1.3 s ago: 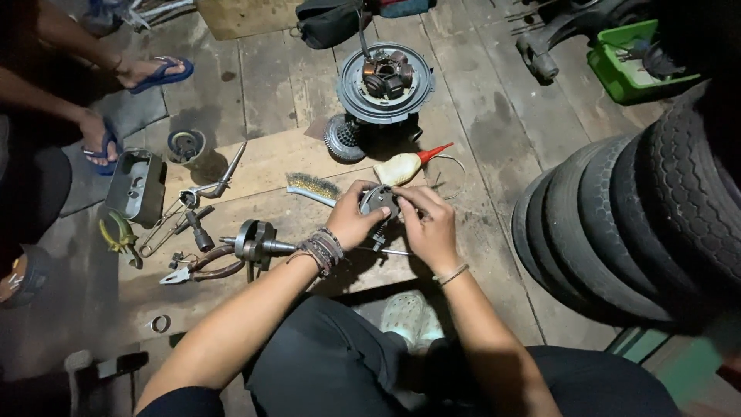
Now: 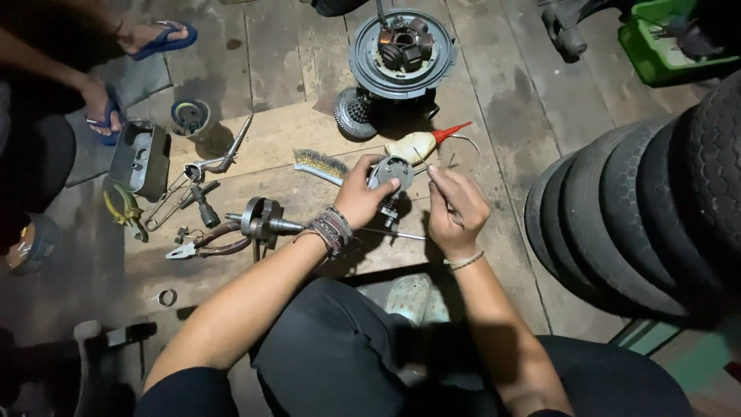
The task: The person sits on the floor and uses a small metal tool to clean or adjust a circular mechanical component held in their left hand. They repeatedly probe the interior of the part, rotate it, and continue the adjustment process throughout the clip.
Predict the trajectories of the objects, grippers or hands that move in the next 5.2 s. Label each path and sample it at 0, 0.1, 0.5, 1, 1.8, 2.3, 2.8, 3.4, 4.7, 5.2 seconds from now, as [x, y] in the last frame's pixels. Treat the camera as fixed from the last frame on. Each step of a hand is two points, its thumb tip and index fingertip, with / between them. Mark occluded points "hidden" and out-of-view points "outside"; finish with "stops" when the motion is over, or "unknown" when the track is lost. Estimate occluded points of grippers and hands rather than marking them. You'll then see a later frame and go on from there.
round grey metal mechanical component: [391, 176] [388, 177] [391, 178] [385, 170] [397, 182] [401, 184] [402, 188] [403, 190] [410, 189] [403, 184]
thin metal pick tool: [445, 197] [448, 199] [432, 195] [448, 198] [471, 183] [479, 173] [465, 170] [458, 170] [461, 169] [465, 165]
left hand: [396, 181]/[385, 158] [393, 183]/[382, 158] [397, 182]/[386, 156] [389, 175]/[379, 151] [399, 190]/[395, 160] [403, 192]/[401, 161] [404, 195]/[402, 164] [406, 201]/[404, 171] [411, 198]/[408, 154] [406, 195]/[400, 143]
right hand: [431, 177]/[427, 171] [432, 174]/[426, 168] [418, 181]/[412, 176] [433, 176]/[428, 168] [455, 164]/[448, 157] [472, 159]/[466, 151] [456, 158]/[452, 152] [463, 155]/[457, 151] [457, 154]/[452, 152] [464, 154]/[459, 152]

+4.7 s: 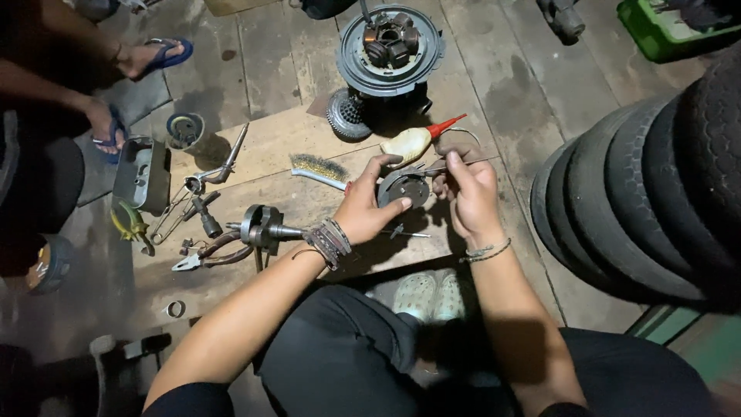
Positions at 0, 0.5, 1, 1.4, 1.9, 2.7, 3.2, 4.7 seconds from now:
round grey metal mechanical component: [404, 191] [397, 187] [396, 182] [388, 177] [388, 179] [395, 201] [384, 199] [384, 199]
thin metal pick tool: [456, 167] [460, 163] [461, 163] [463, 162] [463, 165] [475, 176] stops
left hand: [406, 200]/[400, 156] [400, 198]/[391, 145] [398, 191]/[385, 140] [393, 187]/[378, 135] [391, 188]/[381, 137] [399, 213]/[397, 174] [386, 210]/[382, 175] [387, 208]/[382, 173]
right hand: [451, 152]/[446, 150] [458, 152]/[453, 150] [459, 149]/[457, 147] [469, 148]/[466, 144] [464, 150]/[459, 145] [478, 174]/[477, 166] [475, 173]/[472, 167] [469, 174]/[474, 175]

